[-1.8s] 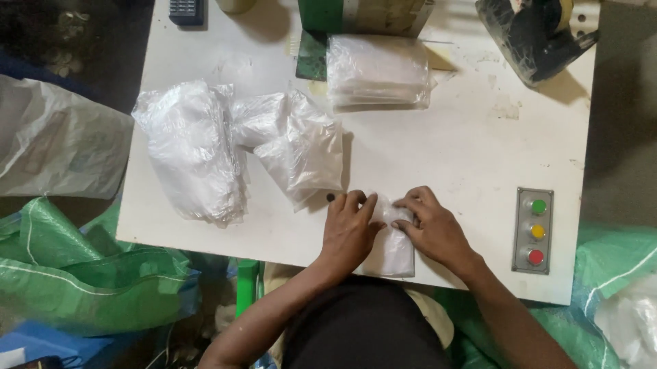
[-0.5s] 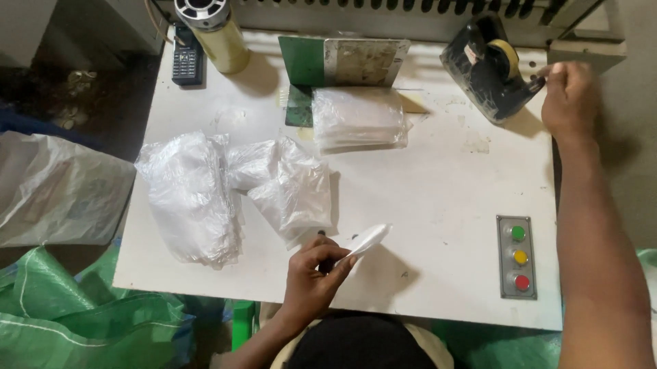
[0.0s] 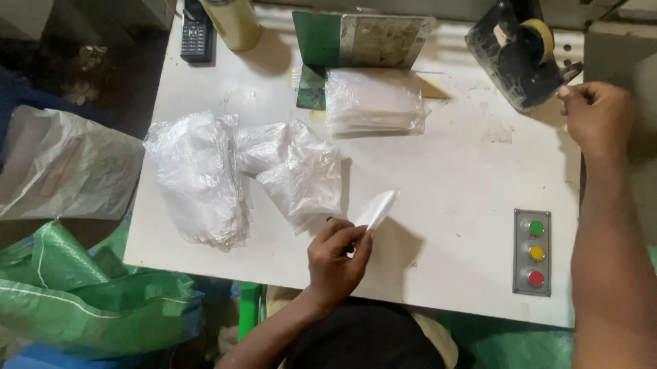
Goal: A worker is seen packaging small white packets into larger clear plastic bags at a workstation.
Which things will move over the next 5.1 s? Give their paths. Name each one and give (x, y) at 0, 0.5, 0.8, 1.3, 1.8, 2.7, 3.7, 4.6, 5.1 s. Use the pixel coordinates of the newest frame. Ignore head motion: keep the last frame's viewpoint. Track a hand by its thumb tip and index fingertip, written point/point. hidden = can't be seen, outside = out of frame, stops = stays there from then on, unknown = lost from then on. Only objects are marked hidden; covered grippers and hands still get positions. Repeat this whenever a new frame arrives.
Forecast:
small white plastic packet: (376, 211) (403, 227) (400, 221) (400, 216) (399, 215) (317, 161) stops
small white plastic packet: (374, 98) (374, 98) (374, 98) (374, 98) (374, 98) (367, 104) (397, 268) (398, 288) (370, 221)
left hand: (371, 233)/(368, 233) (406, 248)/(406, 257) (404, 249)/(406, 253) (408, 249)/(408, 251) (408, 241)/(406, 242) (296, 178)/(256, 153) (384, 244)/(384, 227) (399, 272)/(394, 256) (365, 239)/(361, 234)
right hand: (561, 92)/(562, 103) (564, 98)/(563, 104) (576, 95)/(583, 98) (572, 118)/(572, 113) (423, 232)/(424, 243) (383, 126)/(385, 111) (416, 242)/(418, 231) (406, 269)/(406, 272) (615, 53)/(589, 64)

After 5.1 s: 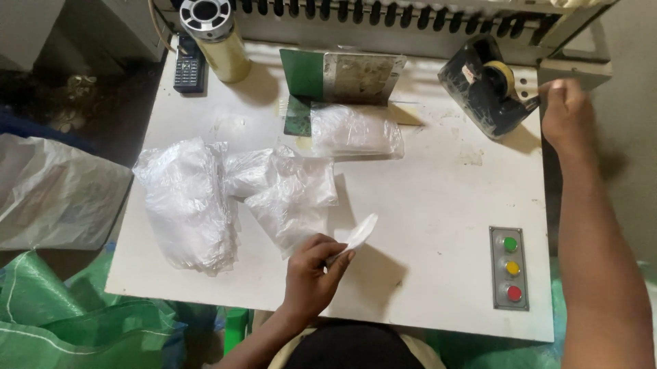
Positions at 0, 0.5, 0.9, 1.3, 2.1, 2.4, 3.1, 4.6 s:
small white plastic packet: (356, 236) (359, 228) (363, 231) (387, 250) (307, 180) stops
small white plastic packet: (356, 130) (356, 130) (356, 130) (356, 130) (358, 184) (399, 256) (395, 250) (384, 312)
left hand: (351, 252)/(347, 248) (363, 245)/(361, 242) (383, 251)/(386, 255) (379, 244)/(382, 246) (377, 239)/(371, 202) (384, 252)/(379, 239) (357, 246)/(353, 230) (381, 297)/(376, 293)
right hand: (558, 82)/(540, 91) (527, 124)/(533, 137) (400, 229)/(403, 239) (386, 246)/(379, 228) (393, 206)/(389, 201) (408, 247)/(407, 228) (360, 255)/(365, 218) (400, 301)/(407, 303)

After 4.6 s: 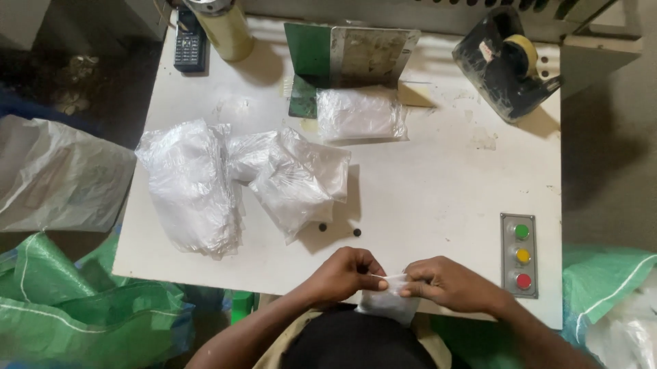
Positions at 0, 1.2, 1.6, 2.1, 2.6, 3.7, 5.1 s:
small white plastic packet: (388, 297) (365, 228) (393, 250) (305, 160) (307, 171) stops
small white plastic packet: (360, 114) (360, 114) (360, 114) (360, 114) (349, 113) (389, 225) (392, 294)
left hand: (386, 283)/(380, 278) (388, 246)/(387, 251) (387, 242)/(386, 244) unknown
right hand: (405, 287)/(412, 289) (407, 225)/(410, 234) (388, 257)/(389, 240) (271, 205)/(274, 160) (381, 128)/(386, 126) (388, 222)/(416, 191) (403, 267)/(406, 276)

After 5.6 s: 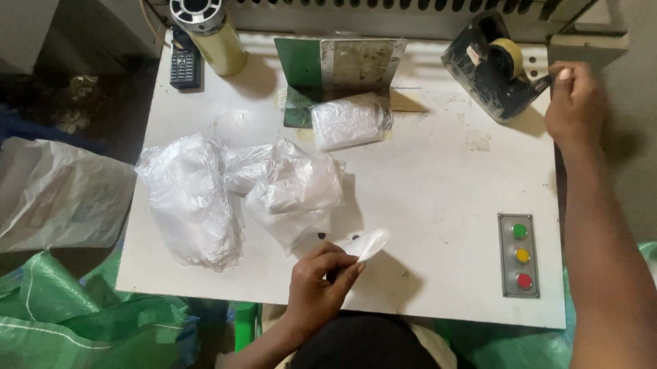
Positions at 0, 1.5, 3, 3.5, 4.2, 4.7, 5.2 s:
small white plastic packet: (364, 246) (411, 248) (456, 143) stops
small white plastic packet: (351, 121) (351, 121) (402, 249) (376, 275) (371, 295) (363, 297) (356, 284)
left hand: (361, 265)/(359, 263) (401, 242)/(401, 244) (368, 265)/(367, 236) (355, 286)/(354, 291) (364, 274)/(357, 270) (354, 281)/(350, 268) (347, 281)/(339, 283)
right hand: (567, 73)/(555, 70) (405, 256)/(403, 226) (336, 265)/(350, 215) (384, 282)/(375, 270) (375, 272)/(381, 275) (365, 274)/(378, 277) (456, 193)/(444, 197)

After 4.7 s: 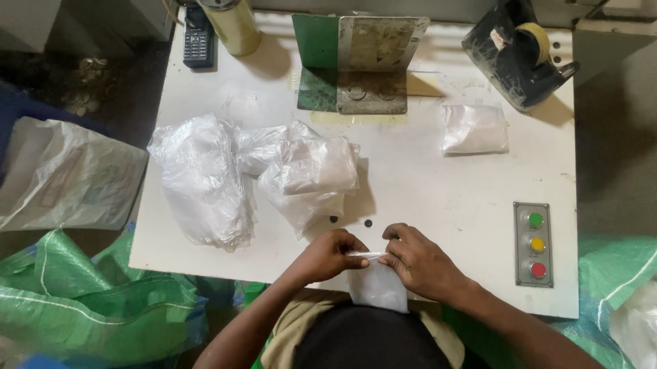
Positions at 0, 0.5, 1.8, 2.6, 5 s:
small white plastic packet: (320, 165) (320, 165) (320, 165) (314, 165) (375, 235)
small white plastic packet: (377, 280) (371, 266) (388, 231) (274, 233) (336, 203)
left hand: (368, 264)/(363, 251) (362, 263)/(354, 265) (393, 245)/(390, 244) (285, 232)/(269, 210) (346, 210)/(326, 186)
right hand: (379, 257)/(392, 261) (476, 178)/(463, 182) (397, 235)/(402, 242) (301, 186)/(317, 127) unknown

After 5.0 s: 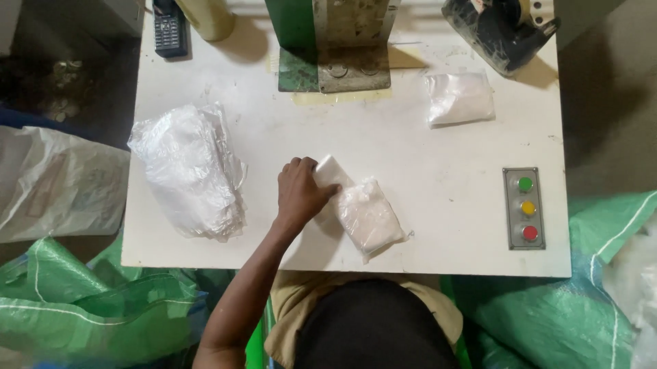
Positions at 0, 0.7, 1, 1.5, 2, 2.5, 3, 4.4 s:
small white plastic packet: (370, 216) (378, 231) (387, 253) (387, 238) (392, 259) (417, 237) (326, 214) hidden
small white plastic packet: (328, 187) (332, 221) (332, 223) (329, 226) (326, 219) (328, 217) (340, 234) hidden
left hand: (340, 194)/(318, 170) (357, 222)/(347, 215) (345, 210)/(339, 211) (334, 204)/(327, 209) (321, 206)/(314, 191) (300, 197)/(304, 200) (330, 221)/(317, 217) (370, 229)/(373, 221)

